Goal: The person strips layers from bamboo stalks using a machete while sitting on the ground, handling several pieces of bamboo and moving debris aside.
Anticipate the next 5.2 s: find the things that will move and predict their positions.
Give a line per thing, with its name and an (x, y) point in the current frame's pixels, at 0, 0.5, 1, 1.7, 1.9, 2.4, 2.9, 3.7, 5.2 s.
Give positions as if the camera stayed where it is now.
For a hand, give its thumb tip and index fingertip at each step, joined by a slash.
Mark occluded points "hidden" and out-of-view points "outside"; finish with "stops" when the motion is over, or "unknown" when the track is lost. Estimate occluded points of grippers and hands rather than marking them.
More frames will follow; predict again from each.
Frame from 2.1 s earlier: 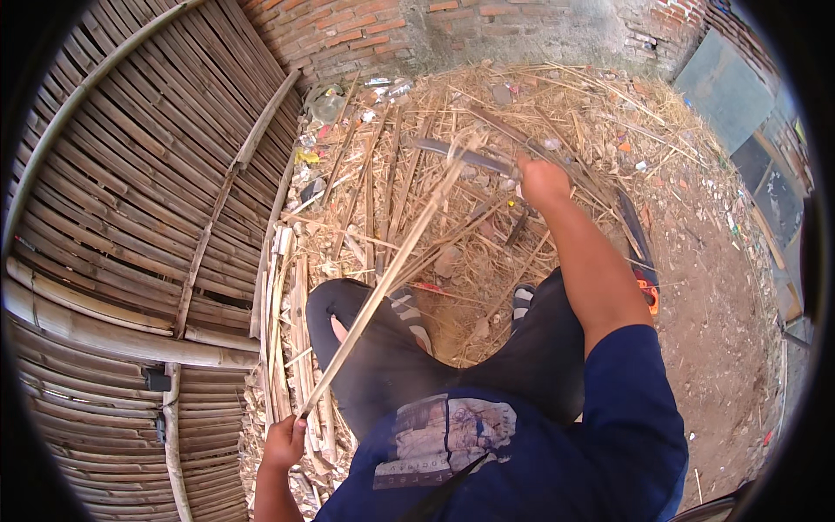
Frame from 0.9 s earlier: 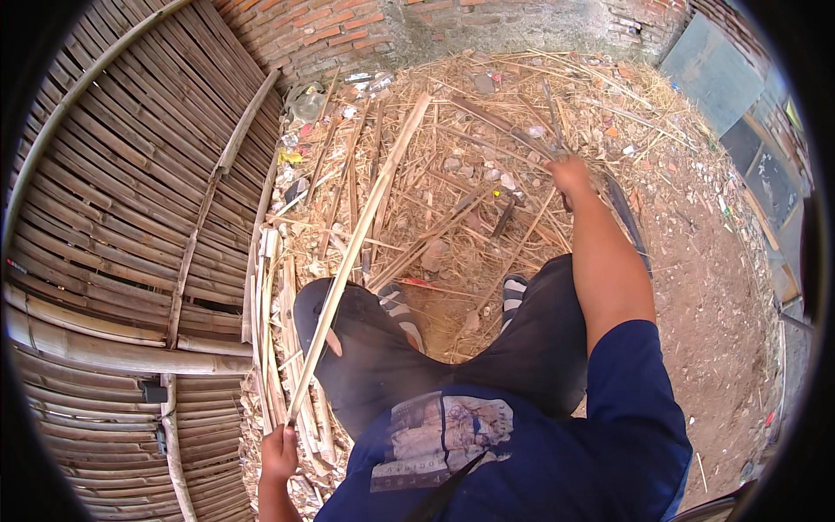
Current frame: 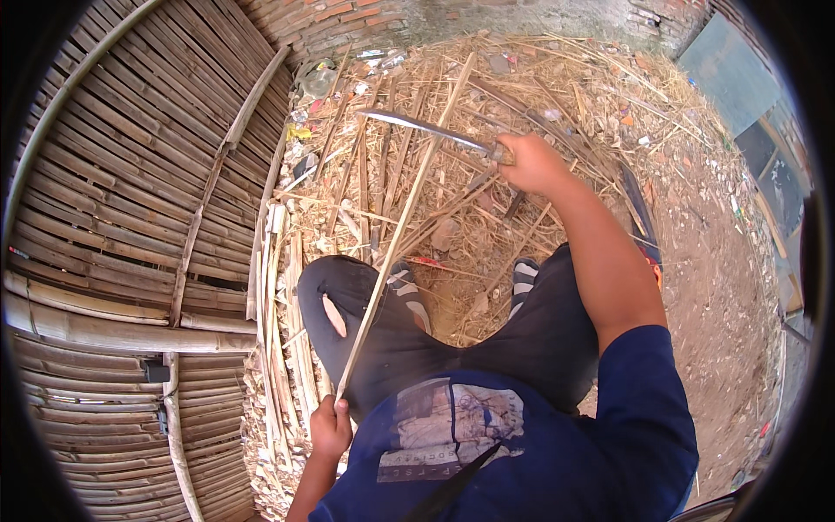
machete with wooden handle: (450, 134) (469, 110) (413, 198) (456, 129) (398, 232) (423, 157) (444, 130) (390, 274) (393, 197)
long pale bamboo strip: (404, 219) (407, 231) (420, 230) (412, 225) (416, 222) (409, 219) (404, 223) (404, 226) (395, 224)
right hand: (500, 171)/(494, 161) (496, 156)/(498, 145) (472, 215)/(469, 205) (486, 169)/(492, 157) (465, 222)/(460, 211) (478, 188)/(477, 178) (472, 180)/(477, 172) (458, 242)/(443, 234) (459, 213)/(453, 200)

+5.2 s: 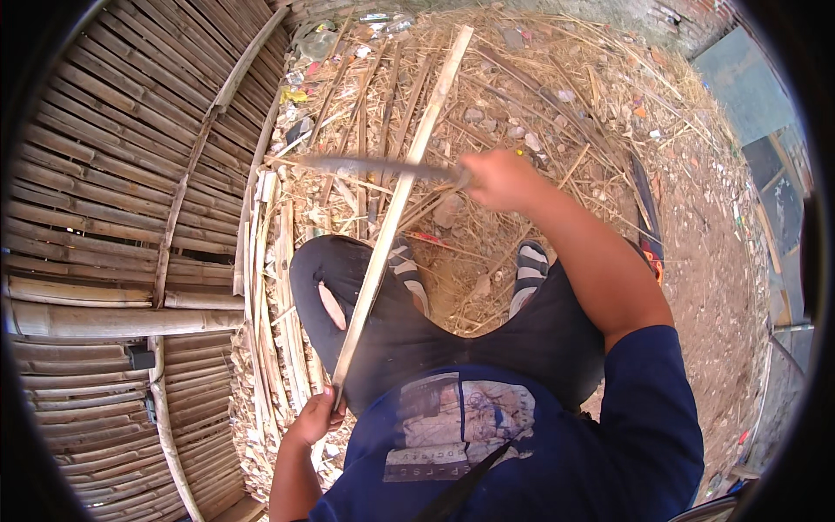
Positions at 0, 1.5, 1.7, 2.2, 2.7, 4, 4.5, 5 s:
machete with wooden handle: (402, 168) (459, 104) (399, 244) (401, 228) (415, 187) (499, 85) (501, 86) (465, 120)
long pale bamboo strip: (401, 198) (416, 200) (418, 197) (419, 197) (420, 195) (424, 196) stops
left hand: (327, 384)/(342, 414) (341, 391)/(327, 393) stops
right hand: (475, 192)/(469, 177) (501, 155)/(506, 144) (473, 218)/(472, 200) (477, 212)/(473, 198) (480, 202)/(481, 184) (518, 141)/(518, 128) (521, 137)/(524, 125) (514, 156)/(512, 143)

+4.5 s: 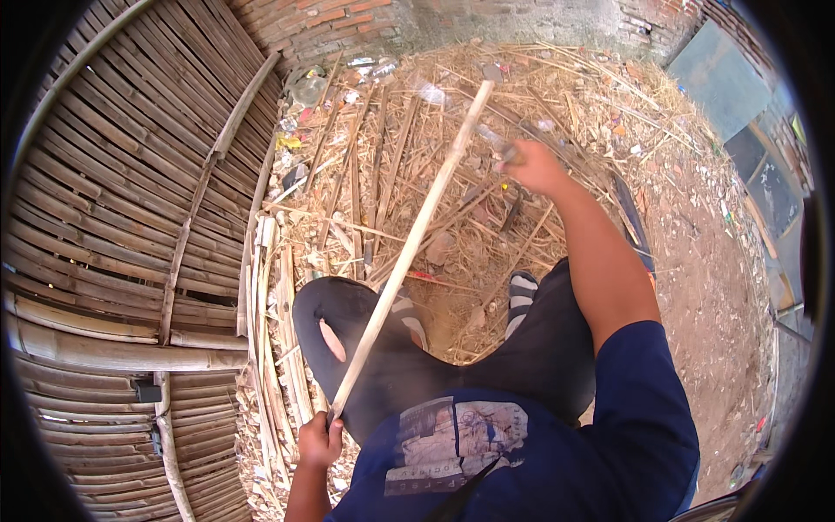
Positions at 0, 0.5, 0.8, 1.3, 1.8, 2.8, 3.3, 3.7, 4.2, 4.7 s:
machete with wooden handle: (476, 127) (446, 163) (440, 170) (448, 180) (490, 131) (480, 117) (472, 128) (496, 111) (458, 143) (439, 184)
right hand: (498, 173)/(501, 162) (493, 192)/(491, 180) (500, 193)/(501, 180) (513, 195)/(509, 182) (522, 173)/(520, 158) (522, 164)/(524, 153) (506, 175)/(509, 162) (510, 171)/(514, 161) (499, 187)/(502, 175) (486, 213)/(487, 199)

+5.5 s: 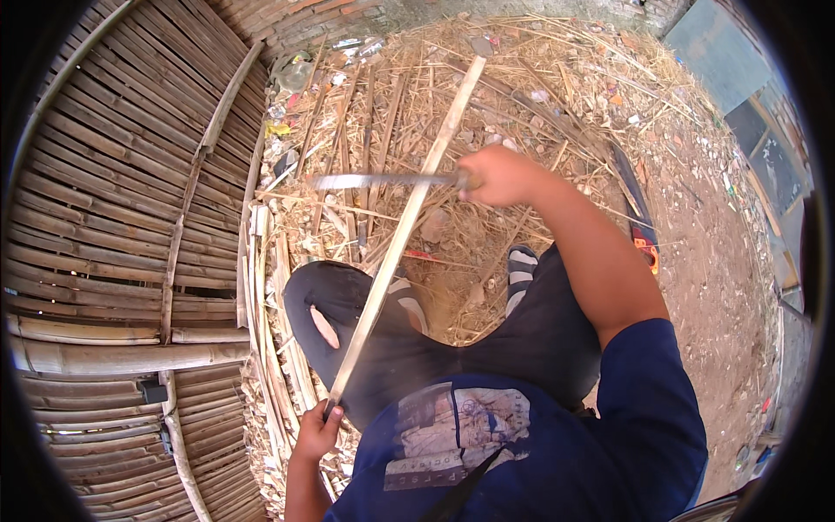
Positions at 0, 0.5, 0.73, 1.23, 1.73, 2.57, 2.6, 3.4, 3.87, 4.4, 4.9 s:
machete with wooden handle: (406, 180) (417, 156) (432, 157) (406, 209) (401, 238) (412, 174) (401, 195) (412, 184) (410, 170) (425, 118) (413, 103)
long pale bamboo strip: (407, 222) (409, 214) (411, 220) (408, 215) (407, 220) (404, 221) (404, 221) (409, 220) (390, 218) (391, 226) (359, 232)
left hand: (341, 407)/(338, 415) (343, 406)/(342, 411) (341, 406)/(340, 413) (342, 405)/(342, 413) (344, 406)/(338, 415) (344, 406)/(334, 409) (345, 406)/(334, 409) (343, 406)/(342, 421) (340, 404)/(342, 420) (337, 408)/(343, 423) (313, 367)/(348, 397)
right hand: (467, 200)/(467, 186) (478, 178)/(481, 167) (483, 178)/(483, 162) (470, 198)/(474, 184) (465, 221)/(464, 208) (468, 200)/(465, 185) (464, 213)/(461, 197) (470, 216)/(467, 200) (465, 201)/(463, 184) (469, 168)/(470, 152) (443, 189)/(445, 184)

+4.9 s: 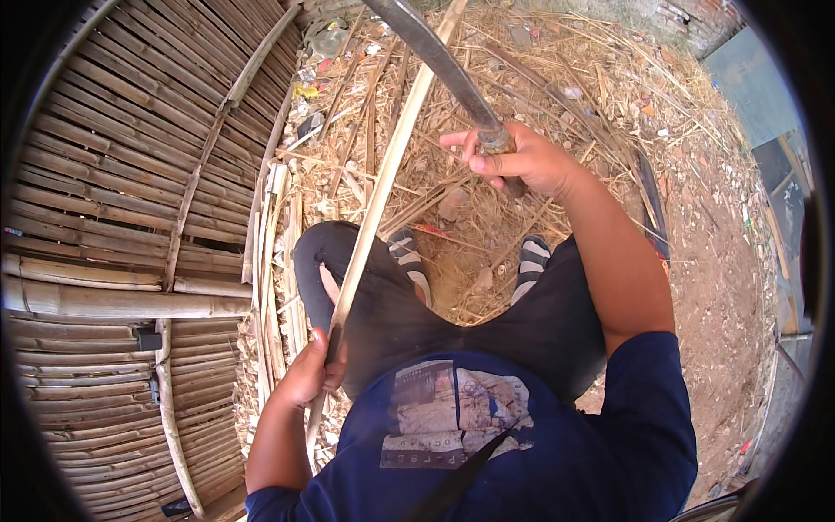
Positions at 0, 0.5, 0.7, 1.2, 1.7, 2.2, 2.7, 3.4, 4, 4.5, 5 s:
machete with wooden handle: (450, 74) (534, 49) (566, 50) (593, 36) (615, 51) (674, 121) (692, 144) (682, 132) (679, 126) (668, 108) (666, 90)
long pale bamboo strip: (377, 198) (432, 180) (373, 144) (256, 282) (257, 296) (251, 289) stops
wide yellowish bamboo slat: hidden hidden hidden (293, 298) (293, 298) (293, 298) (293, 298) (297, 298) (267, 282) (191, 229) (157, 189)
narrow brownish bamboo slat: hidden hidden hidden (315, 289) (315, 289) (315, 289) (313, 291) (278, 305) stops
thin bamboo sliver: hidden hidden hidden (351, 256) (351, 256) (351, 256) (351, 256) (351, 256) (319, 219) (269, 196) (318, 241)
left hand: (313, 327)/(343, 362) (337, 275)/(359, 310) (302, 263)/(322, 288) (273, 337)/(275, 352) (274, 351)/(274, 357) (338, 353)/(320, 348) (338, 362)/(331, 360) (323, 363)/(314, 359) (272, 330)/(264, 329) (197, 295)/(189, 295) (164, 283)/(155, 284)
right hand: (470, 162)/(471, 158) (507, 105)/(504, 108) (533, 88)/(529, 85) (565, 77)/(568, 80) (585, 78)/(586, 84) (649, 115)/(651, 129) (669, 137)/(669, 143) (657, 126)/(658, 136) (654, 119)/(654, 130) (640, 107)/(639, 119) (630, 98)/(626, 103)

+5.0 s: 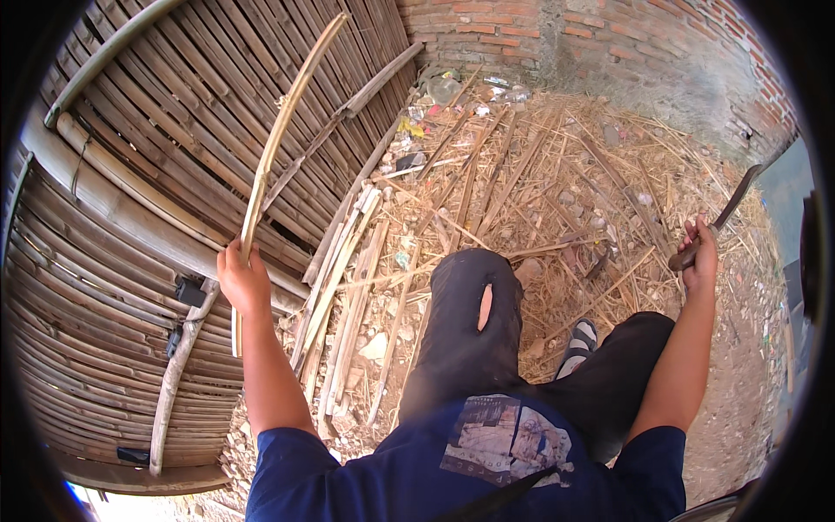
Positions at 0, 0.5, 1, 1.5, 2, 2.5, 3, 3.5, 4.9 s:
machete with wooden handle: (725, 213) (660, 152) (589, 144) (610, 160) (585, 151) (607, 156) (612, 146) (566, 147) (569, 151)
wide yellowish bamboo slat: (270, 157) (414, 175) (533, 186) (551, 170) (551, 179) (506, 157) (509, 161) (512, 160) (517, 161)
left hand: (252, 246)/(241, 243) (389, 205)/(384, 194) (537, 196)/(537, 195) (586, 186)/(584, 145) (593, 124)/(588, 105) (523, 149)/(519, 138) (520, 162)/(517, 152) (523, 163)/(517, 152) (528, 162)/(523, 151)
right hand: (698, 216)/(694, 219) (628, 178)/(626, 181) (570, 208)/(573, 202) (583, 207)/(592, 206) (560, 202)/(569, 200) (578, 189)/(583, 189) (604, 195)/(595, 204) (566, 210)/(562, 222) (565, 210)/(558, 222)

